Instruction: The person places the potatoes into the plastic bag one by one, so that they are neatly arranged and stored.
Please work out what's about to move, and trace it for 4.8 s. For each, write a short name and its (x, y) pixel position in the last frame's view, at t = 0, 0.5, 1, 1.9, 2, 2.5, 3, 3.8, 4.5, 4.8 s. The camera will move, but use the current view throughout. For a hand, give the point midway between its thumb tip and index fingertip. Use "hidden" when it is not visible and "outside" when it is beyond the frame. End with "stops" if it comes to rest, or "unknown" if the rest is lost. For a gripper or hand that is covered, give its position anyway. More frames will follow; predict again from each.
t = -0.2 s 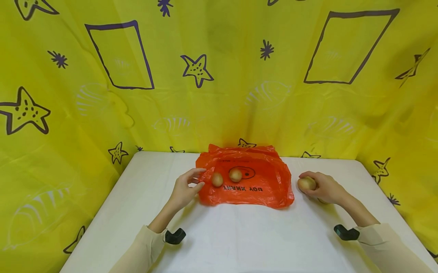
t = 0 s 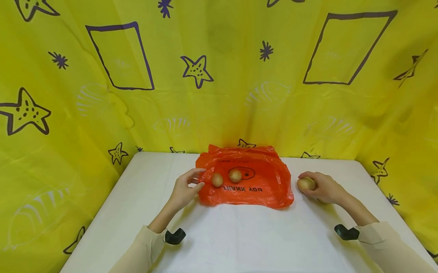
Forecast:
pale yellow potato: (306, 184) (306, 185) (309, 183) (313, 185) (313, 185) (310, 188) (302, 189) (279, 187) (263, 182) (258, 180)
right hand: (304, 187) (304, 187) (308, 186) (314, 188) (314, 189) (311, 191) (303, 192) (281, 190) (265, 186) (260, 183)

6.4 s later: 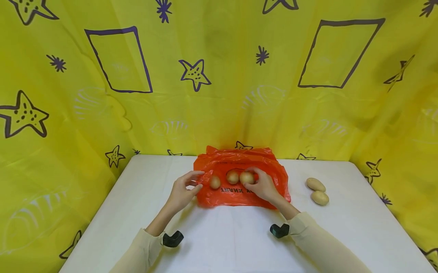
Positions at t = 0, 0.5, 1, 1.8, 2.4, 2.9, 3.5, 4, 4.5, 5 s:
right hand: (248, 178) (247, 179) (247, 178) (248, 179) (248, 183) (246, 187) (247, 187) (252, 188) (266, 187) (281, 183)

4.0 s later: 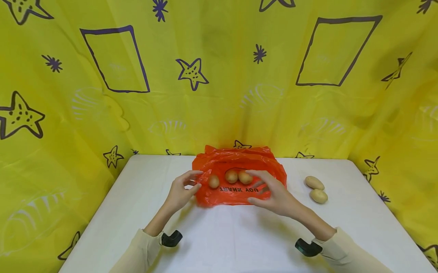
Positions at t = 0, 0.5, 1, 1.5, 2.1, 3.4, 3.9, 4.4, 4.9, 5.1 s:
right hand: (251, 187) (264, 186) (280, 182) (295, 177) (307, 175) (313, 180) stops

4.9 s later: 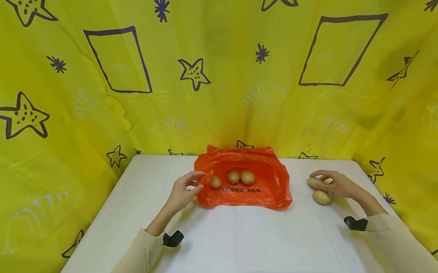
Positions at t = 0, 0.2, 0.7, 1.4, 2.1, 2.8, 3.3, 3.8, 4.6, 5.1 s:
oblong pale yellow potato: (316, 184) (316, 183) (319, 183) (318, 181) (318, 182) (315, 186) (309, 188) (301, 190) (281, 192) (264, 193)
right hand: (315, 183) (316, 182) (318, 182) (318, 181) (319, 183) (316, 188) (309, 189) (302, 191) (282, 193) (265, 194)

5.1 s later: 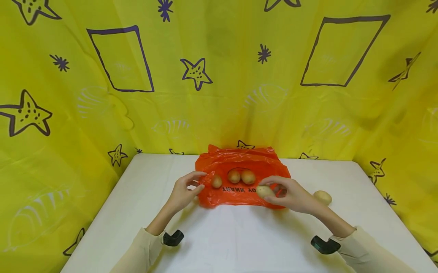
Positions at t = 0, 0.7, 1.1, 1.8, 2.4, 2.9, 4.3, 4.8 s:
oblong pale yellow potato: (266, 193) (248, 189) (239, 191) (232, 192) stops
right hand: (266, 194) (249, 190) (239, 192) (231, 192) (230, 192) (230, 193) (237, 191) (244, 191)

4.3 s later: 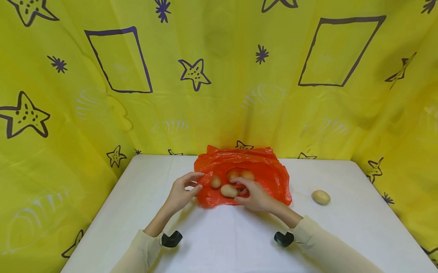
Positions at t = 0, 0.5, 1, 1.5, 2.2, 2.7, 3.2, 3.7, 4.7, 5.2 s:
right hand: (235, 191) (243, 191) (253, 194) (266, 195) (294, 191) (312, 188) (324, 191) (324, 195) (320, 197) (320, 197)

